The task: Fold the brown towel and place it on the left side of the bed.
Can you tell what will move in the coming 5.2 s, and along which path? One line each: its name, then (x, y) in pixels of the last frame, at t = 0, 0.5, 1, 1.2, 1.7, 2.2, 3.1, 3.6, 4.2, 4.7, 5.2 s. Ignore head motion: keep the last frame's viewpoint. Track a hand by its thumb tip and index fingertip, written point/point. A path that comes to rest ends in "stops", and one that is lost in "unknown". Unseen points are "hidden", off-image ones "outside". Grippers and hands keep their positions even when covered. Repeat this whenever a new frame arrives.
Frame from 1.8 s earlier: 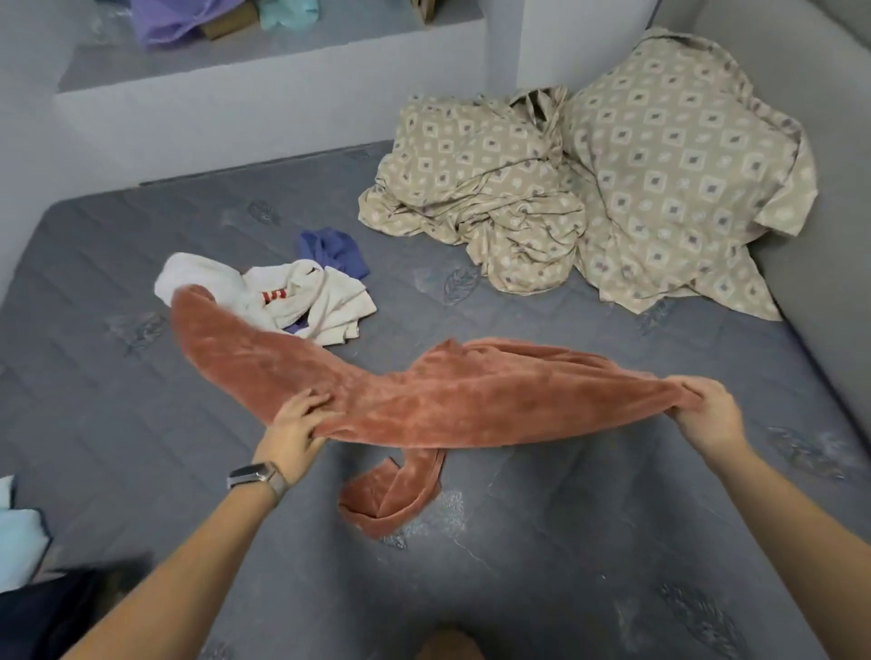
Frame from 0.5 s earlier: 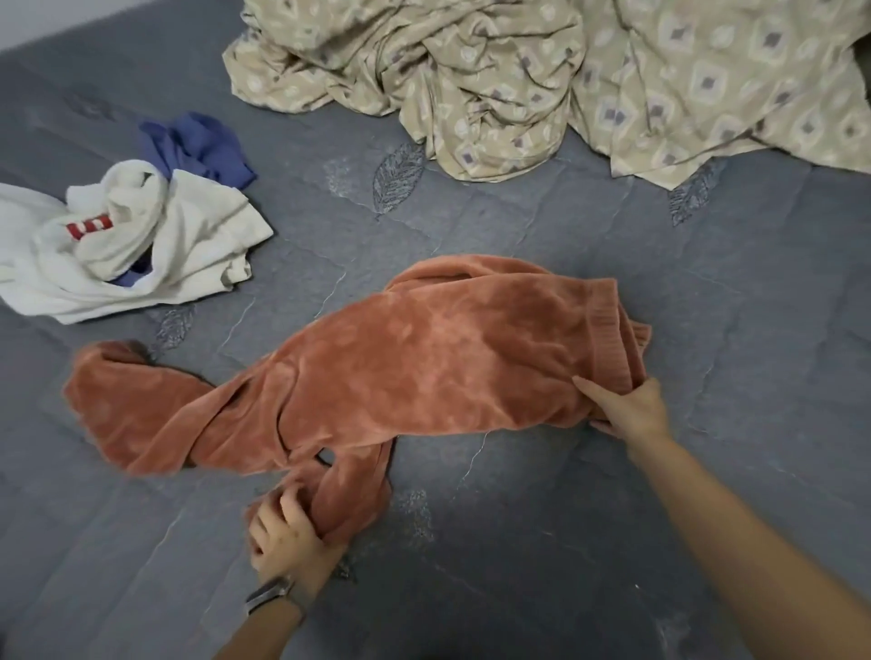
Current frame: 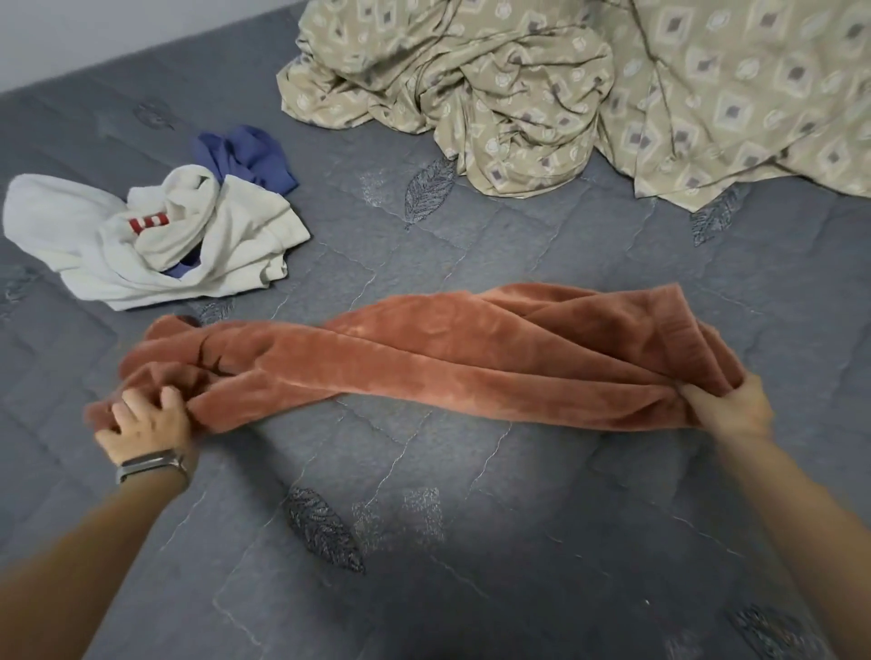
rust-brown fleece pants (brown towel): (435, 361) (435, 370) (417, 393) (403, 394) (381, 395) (383, 395) (411, 389) (419, 384) (397, 394) (408, 394) (413, 391)
left hand: (169, 434)/(167, 426) (326, 405)/(338, 375) (264, 432)/(256, 443) (176, 407)/(146, 445) (152, 381)/(148, 383) (241, 440)/(236, 378) (264, 388)/(274, 364) (307, 404)/(288, 382) (307, 406)/(297, 385) (297, 417)/(291, 386) (279, 422)/(278, 392)
right hand: (676, 383)/(724, 382) (484, 454)/(473, 393) (451, 407)/(438, 389) (397, 364)/(398, 306) (411, 397)/(406, 350) (408, 403)/(404, 362) (411, 403)/(407, 367) (416, 385)/(411, 365) (419, 403)/(417, 364) (419, 408)/(419, 371) (390, 356)/(409, 348)

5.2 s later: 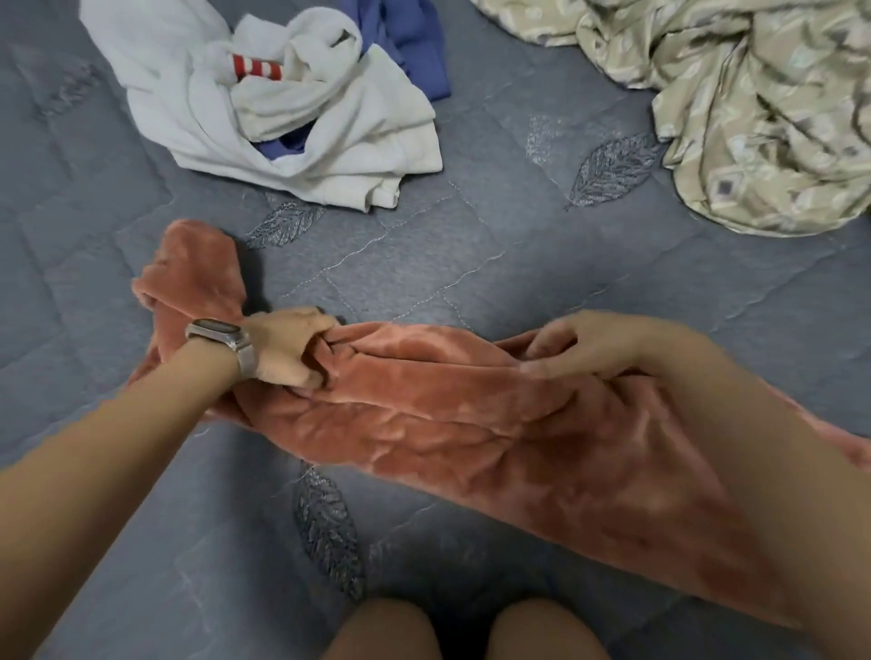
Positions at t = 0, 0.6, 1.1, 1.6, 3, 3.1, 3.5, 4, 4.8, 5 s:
rust-brown fleece pants (brown towel): (510, 429) (526, 396) (513, 406) (522, 397) (488, 477) (466, 483) (488, 425) (467, 415) (478, 400) (475, 393)
left hand: (328, 389)/(335, 345) (274, 369)/(272, 320) (272, 409)/(259, 342) (248, 465)/(252, 431) (160, 412)/(170, 415) (155, 364)/(108, 402) (209, 348)/(161, 324) (69, 365)/(86, 352) (169, 341)/(167, 344) (212, 321)/(152, 312)
right hand: (511, 381)/(524, 369) (587, 297)/(605, 274) (509, 425)/(515, 366) (515, 492)/(511, 490) (497, 458)/(501, 467) (510, 426)/(489, 421) (551, 400)/(572, 343) (544, 402)/(564, 366) (347, 431)/(373, 360) (344, 434)/(392, 389)

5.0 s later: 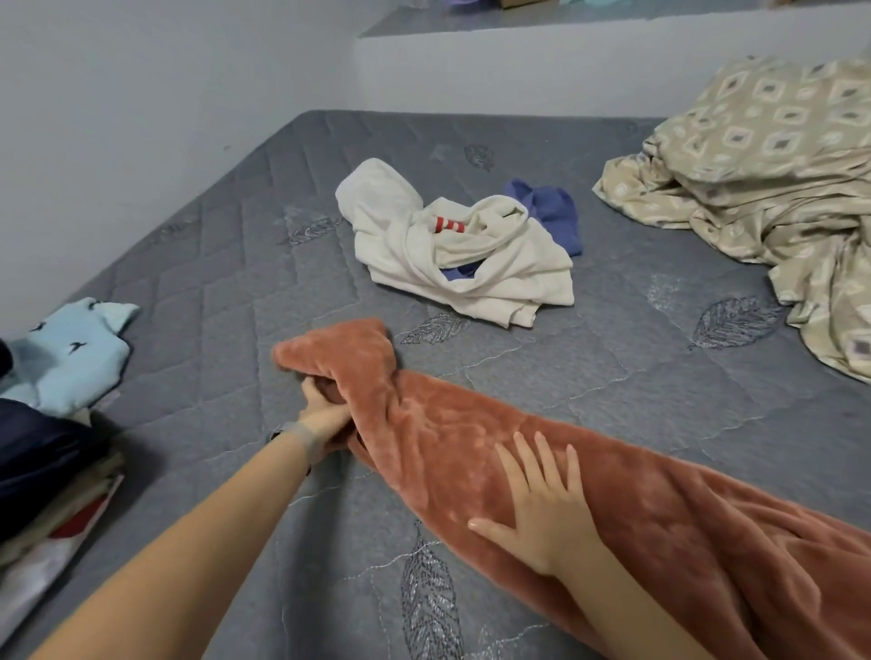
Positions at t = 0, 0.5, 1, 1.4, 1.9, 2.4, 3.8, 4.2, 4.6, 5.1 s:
rust-brown fleece pants (brown towel): (599, 504) (571, 480) (549, 472) (556, 477) (539, 475) (541, 472) (607, 516) (769, 597) (806, 619) (828, 642)
left hand: (378, 387)/(330, 376) (327, 394)/(333, 395) (423, 400)/(421, 408) (373, 441)/(368, 432) (304, 418)/(286, 428) (298, 383)/(302, 363) (367, 378)/(351, 370) (661, 510)/(643, 490) outside outside
right hand: (468, 511)/(507, 487) (454, 585)/(441, 471) (544, 432)/(518, 445) (498, 491)/(513, 442) (450, 542)/(421, 485) (463, 497)/(466, 503) (480, 487)/(474, 454) (681, 465)/(648, 446) unknown

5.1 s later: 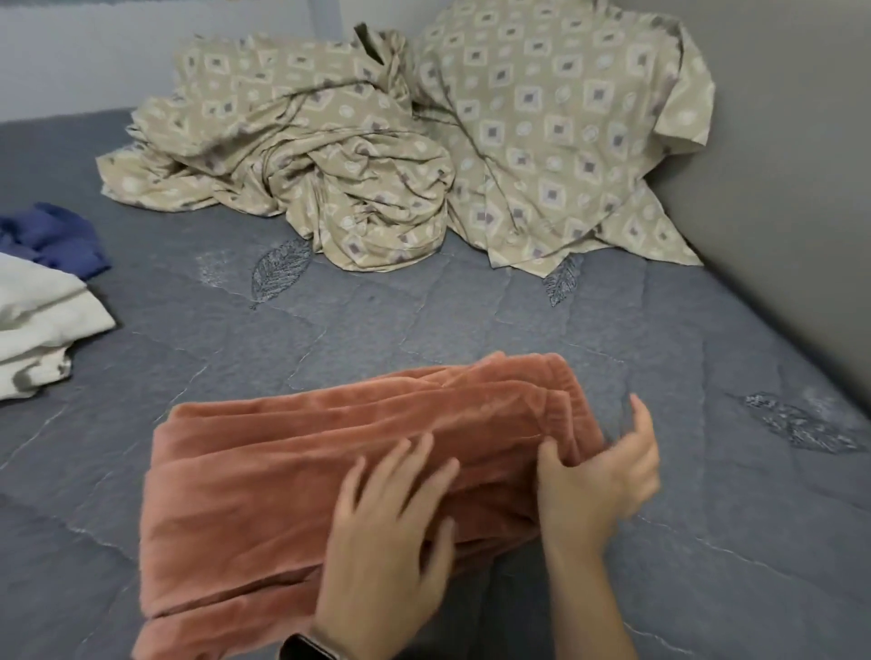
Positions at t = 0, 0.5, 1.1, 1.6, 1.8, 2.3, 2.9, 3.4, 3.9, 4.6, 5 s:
rust-brown fleece pants (brown towel): (367, 476) (375, 483) (370, 488) (358, 476) (215, 488) (236, 503) (262, 506) outside hidden hidden hidden
left hand: (452, 532)/(461, 468) (396, 504)/(349, 432) (306, 477)/(276, 437) (272, 525)/(267, 476) (93, 527)/(204, 456) (112, 518)/(60, 464) (183, 479)/(188, 526) outside unknown
right hand: (556, 438)/(636, 398) (411, 434)/(422, 389) (509, 409)/(560, 369) (403, 426)/(493, 339) (62, 558)/(140, 378) (189, 566)/(193, 485) (231, 479)/(269, 396) outside/(3, 409) unknown

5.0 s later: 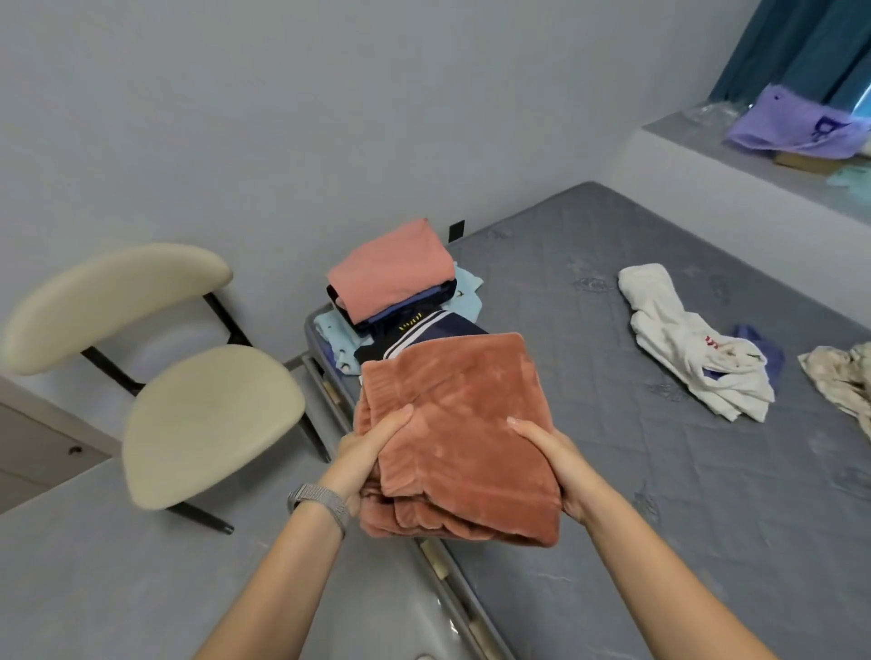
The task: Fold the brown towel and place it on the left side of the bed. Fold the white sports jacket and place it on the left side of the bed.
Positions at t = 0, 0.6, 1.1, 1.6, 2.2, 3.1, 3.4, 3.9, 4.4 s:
rust-brown fleece pants (brown towel): (459, 435) (451, 349) (435, 334) (450, 336) (450, 336) (450, 336) hidden hidden hidden
left hand: (416, 411)/(412, 415) (409, 330)/(409, 334) (424, 330)/(413, 356) (430, 359)/(433, 336) (526, 371)/(538, 352) (734, 393)/(724, 380) (727, 373)/(725, 364) (686, 372)/(704, 373) (729, 353)/(719, 355)
right hand: (508, 420)/(504, 416) (472, 313)/(488, 321) (433, 332)/(443, 317) (435, 355)/(443, 335) (598, 422)/(619, 420) outside (842, 478)/(868, 482) (759, 470)/(835, 443) (765, 440)/(781, 407)

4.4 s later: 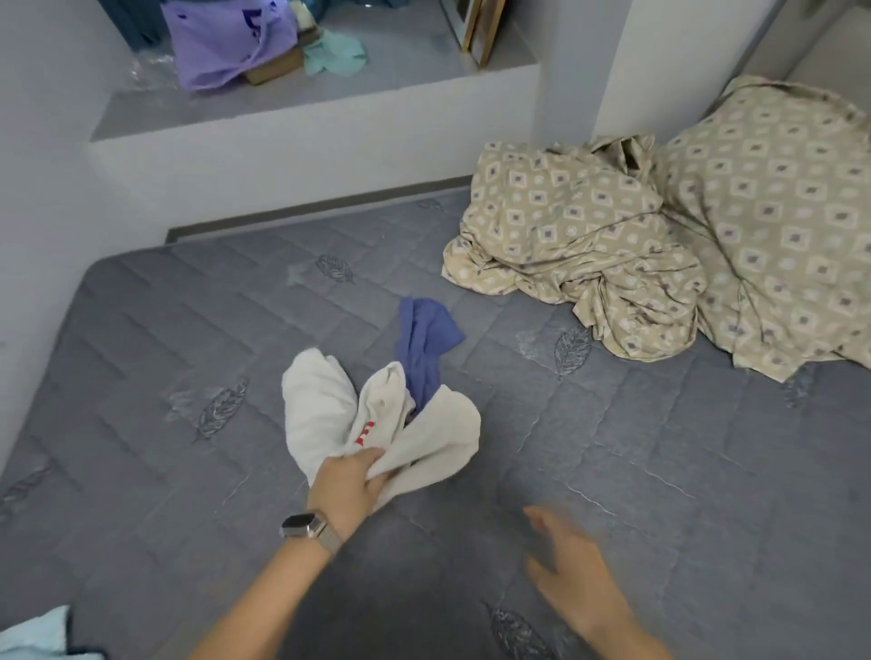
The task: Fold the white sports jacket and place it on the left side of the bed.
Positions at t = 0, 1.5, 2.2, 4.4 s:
white sports jacket with red stripes: (374, 429) (718, 513) (634, 589) outside
blue-purple garment: (426, 344) outside outside outside
left hand: (391, 462)/(388, 458) (389, 529)/(425, 333) (247, 505)/(285, 467) (426, 633)/(425, 582)

